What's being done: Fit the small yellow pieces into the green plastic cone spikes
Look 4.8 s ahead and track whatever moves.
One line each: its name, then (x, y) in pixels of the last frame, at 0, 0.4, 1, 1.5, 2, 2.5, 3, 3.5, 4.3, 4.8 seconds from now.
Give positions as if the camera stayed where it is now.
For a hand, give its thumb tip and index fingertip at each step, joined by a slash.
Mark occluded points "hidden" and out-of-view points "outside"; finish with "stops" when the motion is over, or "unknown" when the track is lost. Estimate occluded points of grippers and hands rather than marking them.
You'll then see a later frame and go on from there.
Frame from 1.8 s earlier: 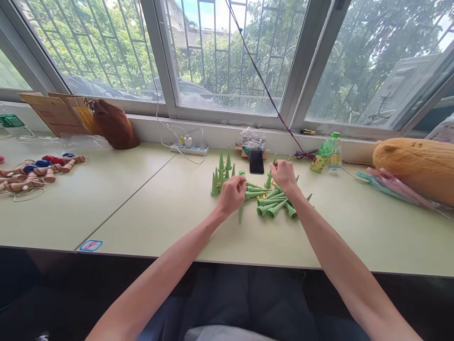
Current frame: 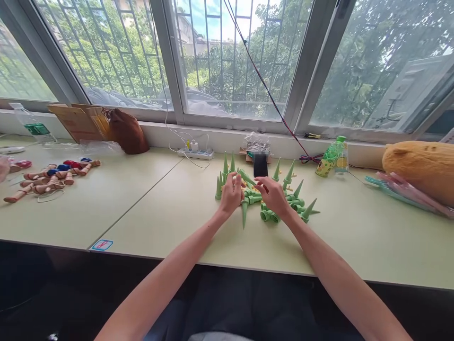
green plastic cone spike: (246, 177) (245, 181) (246, 185) (247, 191) (247, 192) (247, 192) (248, 191) (250, 195) stops
left hand: (241, 176)/(241, 176) (242, 175)/(242, 178) (244, 174)/(243, 178) (247, 176)/(245, 186) (247, 177)/(245, 188) (248, 177)/(245, 188) (249, 178)/(246, 189) (250, 180)/(246, 191) (252, 181)/(249, 192) (253, 183)/(252, 189)
right hand: (256, 185)/(252, 181) (253, 189)/(249, 187) (252, 189)/(249, 189) (264, 186)/(259, 185) (260, 189)/(255, 186) (260, 189)/(256, 187) (257, 184)/(256, 184) (261, 187)/(262, 188) stops

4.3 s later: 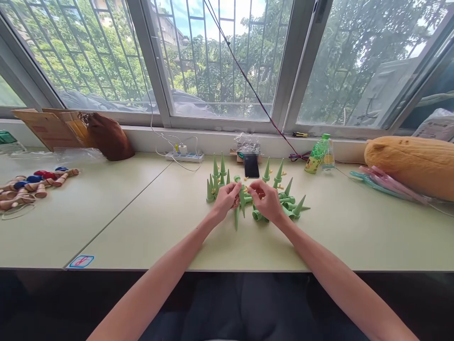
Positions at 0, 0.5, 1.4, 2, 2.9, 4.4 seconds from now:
green plastic cone spike: (242, 198) (244, 196) (237, 195) (236, 195) (236, 193) (239, 187)
right hand: (250, 189)/(250, 190) (251, 187)/(252, 190) (251, 182)/(249, 186) (247, 182)/(244, 181) (244, 189)/(242, 190) (247, 186)/(248, 192)

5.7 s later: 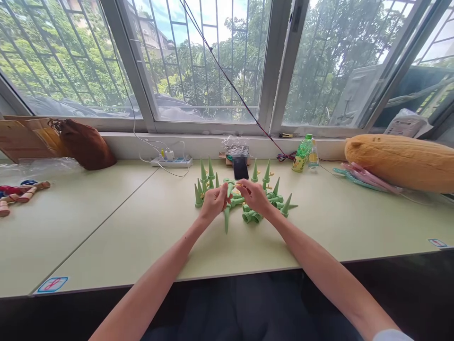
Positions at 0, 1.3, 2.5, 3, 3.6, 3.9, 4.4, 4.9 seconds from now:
left hand: (227, 183)/(231, 199) (223, 179)/(233, 200) (237, 194)/(237, 181) (229, 183)/(233, 202) (239, 196)/(234, 199) (238, 193)/(233, 195) (224, 180)/(236, 203) (234, 190)/(239, 196)
right hand: (239, 186)/(238, 191) (239, 187)/(240, 194) (240, 183)/(246, 193) (238, 186)/(244, 195) (241, 183)/(245, 194) (241, 183)/(245, 194) (237, 188)/(244, 196) (241, 183)/(247, 193)

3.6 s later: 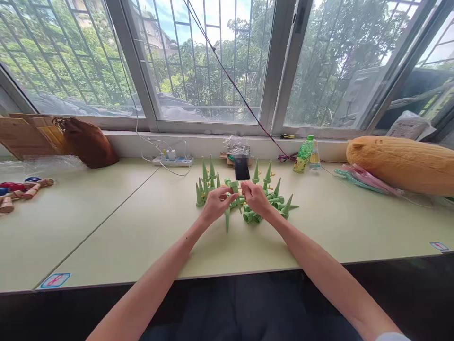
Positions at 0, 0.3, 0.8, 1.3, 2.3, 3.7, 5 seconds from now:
left hand: (239, 195)/(235, 198) (239, 192)/(234, 195) (225, 180)/(236, 203) (235, 190)/(239, 196) (230, 183)/(235, 205) (229, 182)/(235, 199) (239, 195)/(239, 189)

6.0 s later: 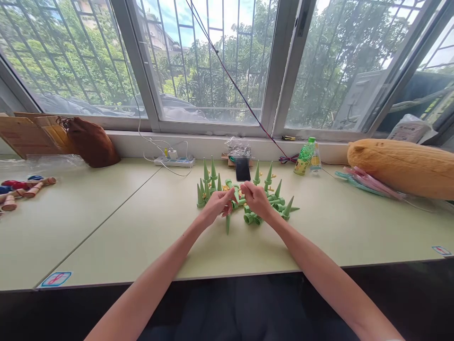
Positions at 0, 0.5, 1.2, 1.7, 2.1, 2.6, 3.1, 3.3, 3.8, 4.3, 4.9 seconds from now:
left hand: (235, 190)/(238, 203) (241, 196)/(238, 195) (231, 183)/(240, 203) (237, 191)/(238, 201) (239, 196)/(241, 189) (236, 189)/(236, 185) (235, 185)/(236, 203) (236, 186)/(237, 203) (239, 195)/(234, 198) (239, 197)/(236, 191) (240, 195)/(235, 190)

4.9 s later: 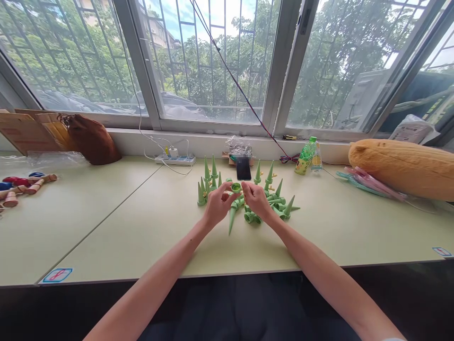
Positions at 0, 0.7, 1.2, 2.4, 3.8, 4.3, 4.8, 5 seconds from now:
green plastic cone spike: (236, 189) (235, 192) (234, 199) (237, 198) (235, 200) (236, 194) (237, 198) (236, 201)
left hand: (241, 194)/(236, 189) (240, 192)/(236, 196) (234, 184)/(235, 197) (239, 192)/(233, 191) (238, 192)/(231, 194) (244, 197)/(237, 191) (241, 193)/(235, 193) (238, 193)/(232, 194)
right hand: (242, 183)/(247, 196) (242, 183)/(246, 198) (238, 191)/(245, 200) (241, 186)/(246, 195) (240, 190)/(245, 197) (239, 187)/(247, 195) (238, 188)/(245, 196) (239, 190)/(245, 198)

